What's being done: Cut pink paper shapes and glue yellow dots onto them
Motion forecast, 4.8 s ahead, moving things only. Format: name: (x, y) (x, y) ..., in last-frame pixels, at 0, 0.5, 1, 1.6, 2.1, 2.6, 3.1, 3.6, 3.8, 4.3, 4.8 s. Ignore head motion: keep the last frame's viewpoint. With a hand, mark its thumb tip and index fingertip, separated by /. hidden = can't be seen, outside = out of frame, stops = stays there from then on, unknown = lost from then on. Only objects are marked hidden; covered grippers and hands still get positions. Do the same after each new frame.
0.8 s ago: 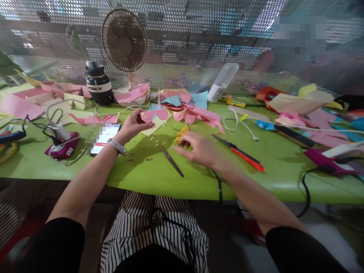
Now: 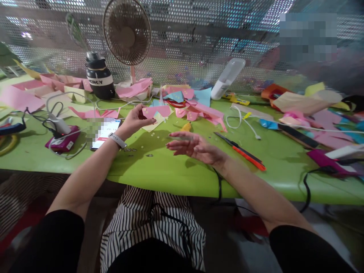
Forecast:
metal tweezers: (181, 139) (187, 142) (181, 130) (179, 134) (179, 135) (180, 135) (176, 143) (170, 154) (169, 154) (168, 158) (168, 158)
right hand: (187, 147)/(171, 137) (172, 147)/(170, 147) (168, 134)/(169, 132) (166, 139)/(165, 135) (166, 138)/(164, 136) (165, 138)/(164, 136) (161, 147)/(161, 146) (157, 159)/(152, 155) (157, 159)/(153, 155) (158, 162)/(151, 159) (157, 161)/(151, 158)

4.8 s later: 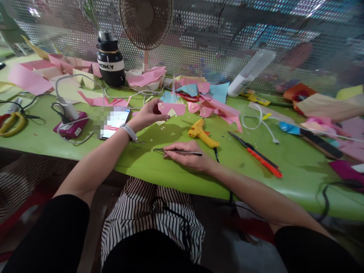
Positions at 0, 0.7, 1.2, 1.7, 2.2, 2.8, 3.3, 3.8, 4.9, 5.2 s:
metal tweezers: (179, 152) (209, 127) (208, 129) (208, 128) (214, 124) (199, 138) (196, 138) (209, 129) (222, 122) (221, 122)
pink paper cutout: (171, 108) (179, 110) (183, 108) (182, 107) (178, 106) (178, 104) (177, 104) (179, 104) (189, 115) (189, 117)
left hand: (171, 119)/(164, 109) (172, 119)/(170, 112) (175, 123)/(172, 113) (175, 121)/(174, 113) (174, 118)/(172, 111) (174, 118)/(170, 111) (174, 117)/(171, 111) (174, 119)/(171, 112) (176, 128)/(177, 121) (176, 130)/(178, 124)
right hand: (166, 155)/(160, 151) (192, 125)/(189, 121) (191, 127)/(187, 121) (192, 126)/(187, 120) (196, 123)/(192, 118) (182, 140)/(180, 138) (182, 140)/(179, 139) (191, 131)/(190, 122) (205, 120)/(211, 114) (204, 121)/(209, 116)

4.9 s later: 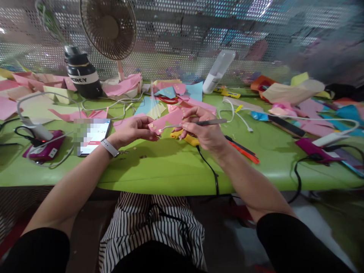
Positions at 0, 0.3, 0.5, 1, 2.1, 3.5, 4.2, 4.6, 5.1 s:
metal tweezers: (195, 124) (194, 125) (194, 125) (194, 126) (197, 127) (183, 133) (187, 130) (191, 128) (183, 134)
pink paper cutout: (166, 121) (166, 123) (166, 123) (165, 121) (166, 120) (166, 121) (164, 114) (161, 124) (155, 130)
left hand: (156, 136)/(157, 129) (156, 138)/(157, 131) (155, 137)/(158, 131) (156, 137)/(157, 130) (156, 136)/(156, 129) (159, 136)/(156, 125) (154, 120)/(152, 126) (153, 121)/(150, 130) (159, 128)/(154, 132)
right hand: (179, 125)/(185, 118) (178, 126)/(184, 121) (178, 125)/(184, 120) (178, 126)/(184, 123) (179, 126)/(184, 123) (160, 131)/(166, 133) (170, 123)/(168, 133) (171, 121)/(175, 128) (163, 127)/(166, 133)

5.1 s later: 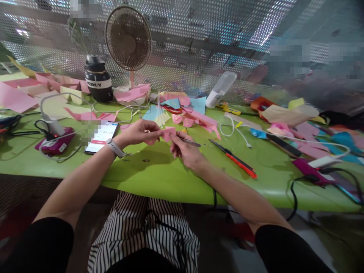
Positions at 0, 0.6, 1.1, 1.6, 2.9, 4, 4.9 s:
yellow hot glue gun: (184, 139) (184, 139) (184, 139) (197, 130) (187, 129) (196, 131) (185, 136)
metal tweezers: (187, 141) (175, 161) (172, 163) stops
pink paper cutout: (161, 135) (150, 128) (149, 130) (148, 129) (158, 144) (156, 137) (157, 138)
left hand: (165, 134)/(160, 137) (152, 126)/(151, 130) (152, 128)/(151, 130) (150, 126)/(150, 127) (158, 143)/(161, 136) (155, 134)/(152, 134) (157, 134)/(154, 134)
right hand: (169, 133)/(171, 139) (172, 154)/(160, 151) (190, 151)/(188, 145) (193, 140)/(193, 135) (168, 142)/(175, 135) (178, 141)/(181, 139) (172, 145)/(168, 138)

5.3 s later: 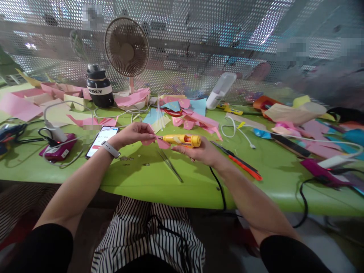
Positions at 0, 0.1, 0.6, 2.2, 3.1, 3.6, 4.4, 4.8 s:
yellow hot glue gun: (182, 140) (182, 140) (182, 141) (191, 133) (183, 155) stops
metal tweezers: (172, 166) (172, 166) (172, 166) (172, 166) (172, 166) (162, 174) (160, 171) (168, 143)
pink paper cutout: (156, 142) (156, 142) (156, 142) (156, 138) (155, 131) stops
left hand: (157, 139)/(154, 138) (157, 139)/(154, 139) (157, 140)/(153, 139) (155, 137)/(153, 136) (152, 130)/(151, 129) stops
right hand: (171, 149)/(168, 143) (171, 150)/(168, 143) (170, 151)/(167, 144) (180, 141)/(188, 140) (177, 161)/(163, 163) (168, 168)/(168, 170) (166, 166)/(162, 168) (169, 144)/(169, 141)

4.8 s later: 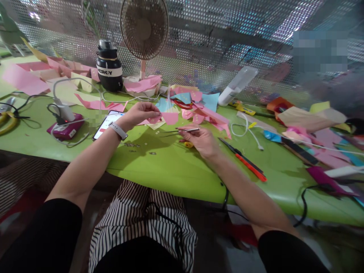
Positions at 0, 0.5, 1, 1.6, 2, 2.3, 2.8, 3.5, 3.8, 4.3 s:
metal tweezers: (182, 130) (183, 128) (180, 137) (169, 150) (167, 150) (166, 149) (167, 139) stops
right hand: (179, 133)/(178, 131) (170, 130)/(178, 135) (164, 143)/(163, 139) (158, 155)/(153, 149) (157, 154)/(151, 150) (156, 152)/(151, 149) (158, 142)/(155, 138) (157, 142)/(156, 139) (157, 142)/(156, 140) (157, 139)/(157, 138)

